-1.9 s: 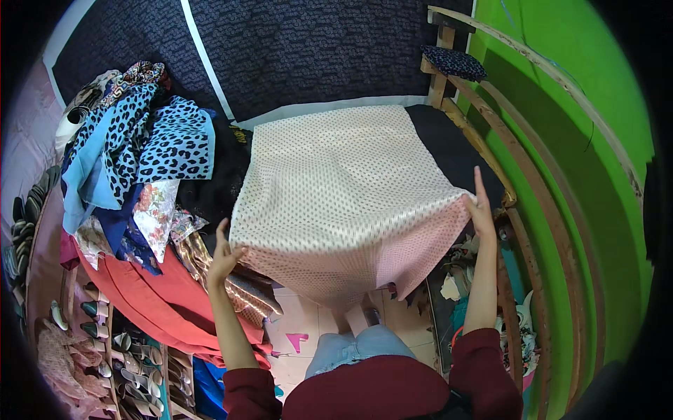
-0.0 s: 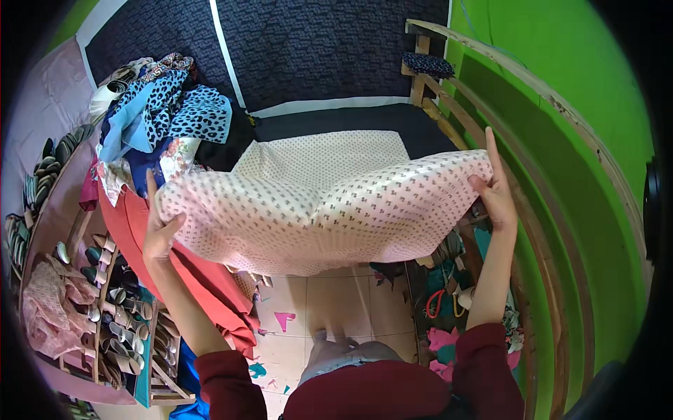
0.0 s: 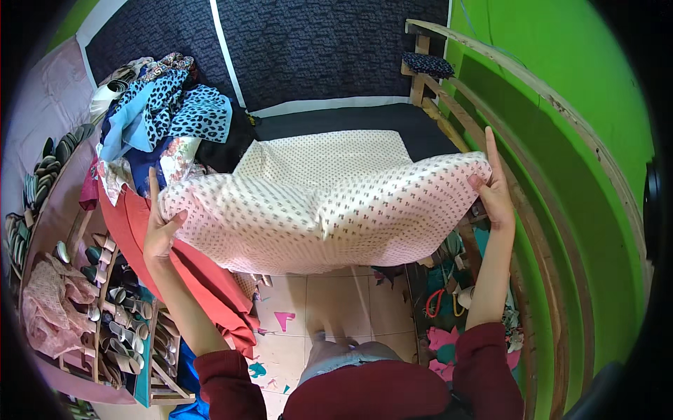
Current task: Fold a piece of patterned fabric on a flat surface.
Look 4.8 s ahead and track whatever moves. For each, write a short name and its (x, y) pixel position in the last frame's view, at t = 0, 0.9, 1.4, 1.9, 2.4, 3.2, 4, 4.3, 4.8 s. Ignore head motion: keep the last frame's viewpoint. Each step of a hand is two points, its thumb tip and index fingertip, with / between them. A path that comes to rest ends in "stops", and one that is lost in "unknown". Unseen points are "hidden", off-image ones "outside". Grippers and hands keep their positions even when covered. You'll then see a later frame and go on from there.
cream patterned fabric: (324, 205) (283, 267) (272, 308) (292, 275) (296, 246) (304, 246) (305, 239) (323, 194) (340, 123)
left hand: (186, 217)/(155, 171) (146, 308)/(135, 302) (156, 251)/(149, 230) (184, 207)/(185, 188) (188, 201)/(187, 179) (197, 197)/(199, 186) (205, 204)/(204, 192) (219, 153)/(218, 143) (256, 87)/(248, 82)
right hand: (474, 175)/(487, 134) (477, 262)/(478, 244) (455, 243)/(453, 229) (438, 204)/(437, 192) (442, 197)/(449, 184) (440, 210)/(445, 206) (452, 196)/(449, 200) (458, 148)/(456, 151) (422, 71)/(422, 73)

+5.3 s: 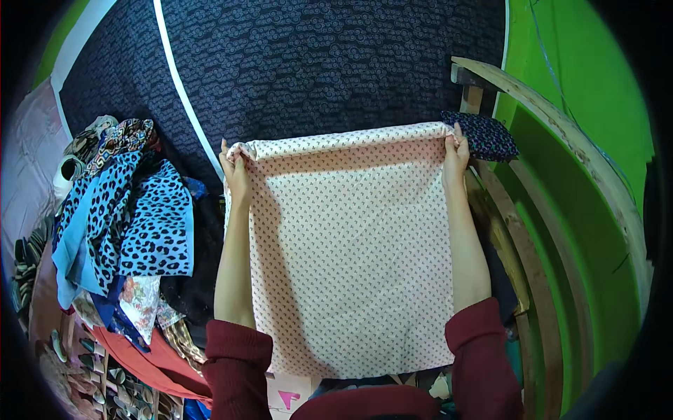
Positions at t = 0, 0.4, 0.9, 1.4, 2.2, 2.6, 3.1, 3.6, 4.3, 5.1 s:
cream patterned fabric: (349, 252) (353, 269) (354, 256) (349, 268) (355, 289) stops
left hand: (237, 152)/(226, 141) (255, 183)/(244, 178) (252, 165)/(244, 160) (247, 195)/(246, 187) (246, 345)/(251, 332) (240, 342)/(241, 335) (241, 350)/(250, 343) (311, 325)/(308, 306) (335, 333)/(330, 309) (315, 312)/(306, 289)
right hand: (449, 135)/(448, 134) (431, 170)/(431, 167) (424, 150)/(424, 151) (444, 170)/(442, 168) (481, 305)/(477, 297) (485, 312)/(481, 304) (484, 319)/(475, 313) (370, 324)/(366, 304) (420, 306)/(436, 287) (324, 332)/(322, 309)

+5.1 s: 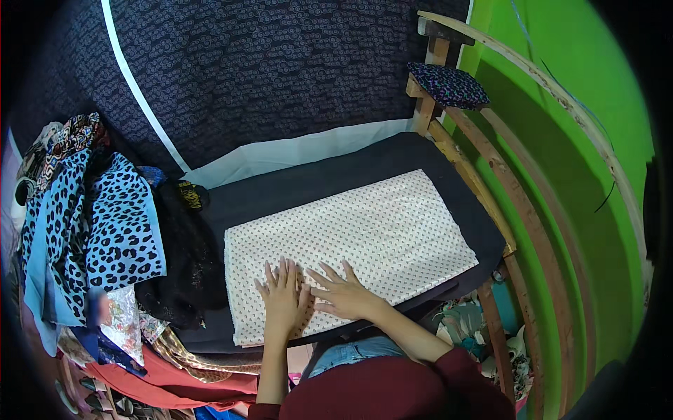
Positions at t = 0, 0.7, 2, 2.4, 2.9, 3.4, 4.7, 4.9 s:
left hand: (308, 286)/(292, 263) (287, 273)/(282, 247) (312, 324)/(302, 288) (305, 337)/(306, 318) (303, 338)/(308, 320) (297, 339)/(307, 319) (260, 334)/(268, 319) (239, 327)/(241, 317)
right hand: (321, 305)/(313, 281) (298, 269)/(291, 246) (458, 255)/(464, 241) (468, 260)/(474, 256) (477, 241)/(476, 240) (473, 259)/(473, 254) (469, 259)/(454, 244) (476, 247)/(467, 236)

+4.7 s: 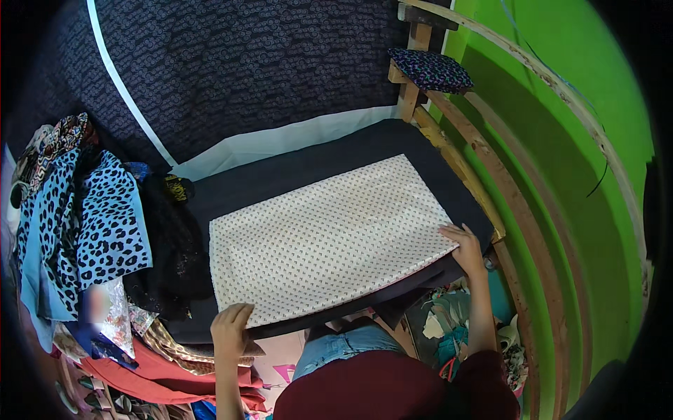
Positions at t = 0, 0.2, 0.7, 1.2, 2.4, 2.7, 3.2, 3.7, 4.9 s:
cream patterned fabric: (328, 241) (332, 239) (319, 242) (310, 230) (316, 216) (319, 214) (319, 211) (316, 211) (328, 236)
left hand: (243, 322)/(250, 307) (223, 316)/(224, 306) (138, 291)/(131, 285) (168, 206)/(168, 201) (217, 251)/(199, 251) (233, 282)/(217, 275) (237, 262)/(229, 265) (225, 262)/(224, 257) (229, 300)/(205, 276)
right hand: (457, 245)/(441, 230) (464, 233)/(453, 222) (491, 198)/(493, 188) (435, 147)/(435, 156) (418, 181)/(428, 171) (440, 217)/(448, 214) (429, 213)/(434, 209) (432, 209)/(431, 207) (454, 221)/(454, 216)

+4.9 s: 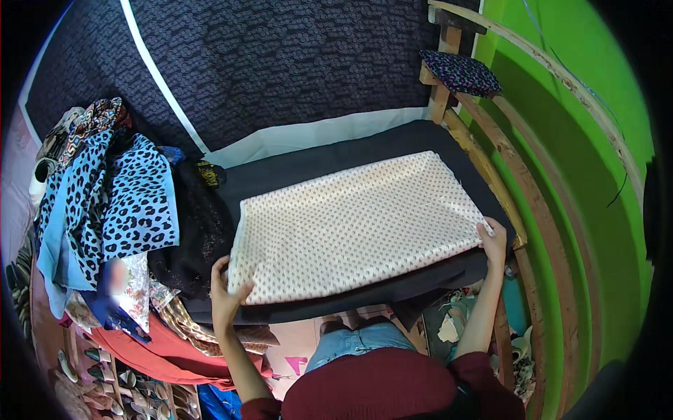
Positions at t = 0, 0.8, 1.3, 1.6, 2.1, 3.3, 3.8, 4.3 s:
cream patterned fabric: (354, 229) (365, 248) stops
left hand: (252, 284)/(231, 258) (304, 277)/(284, 256) (302, 275)/(283, 254) unknown
right hand: (477, 223)/(478, 219) (375, 272)/(372, 250) (367, 271)/(373, 248) (448, 247)/(453, 229) (326, 262)/(315, 245) (462, 220)/(465, 227) (460, 217)/(463, 227) (470, 208)/(466, 211)

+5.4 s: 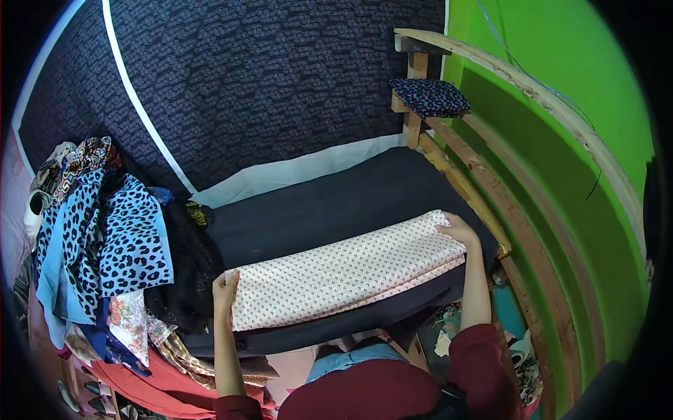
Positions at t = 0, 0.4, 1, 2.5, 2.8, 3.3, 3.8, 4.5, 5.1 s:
left hand: (237, 272)/(241, 276) (250, 303)/(234, 282) (252, 327)/(258, 310) (318, 304)/(306, 280) (320, 304)/(307, 279) (318, 300)/(307, 276) (278, 292)/(266, 274) (318, 266)/(313, 244) (364, 258)/(366, 252)
right hand: (436, 228)/(435, 215) (456, 242)/(461, 232) (465, 254)/(463, 245) (377, 266)/(391, 245) (350, 283)/(343, 264) (374, 254)/(392, 232) (381, 268)/(383, 246) (454, 260)/(469, 248) (445, 260)/(450, 255)

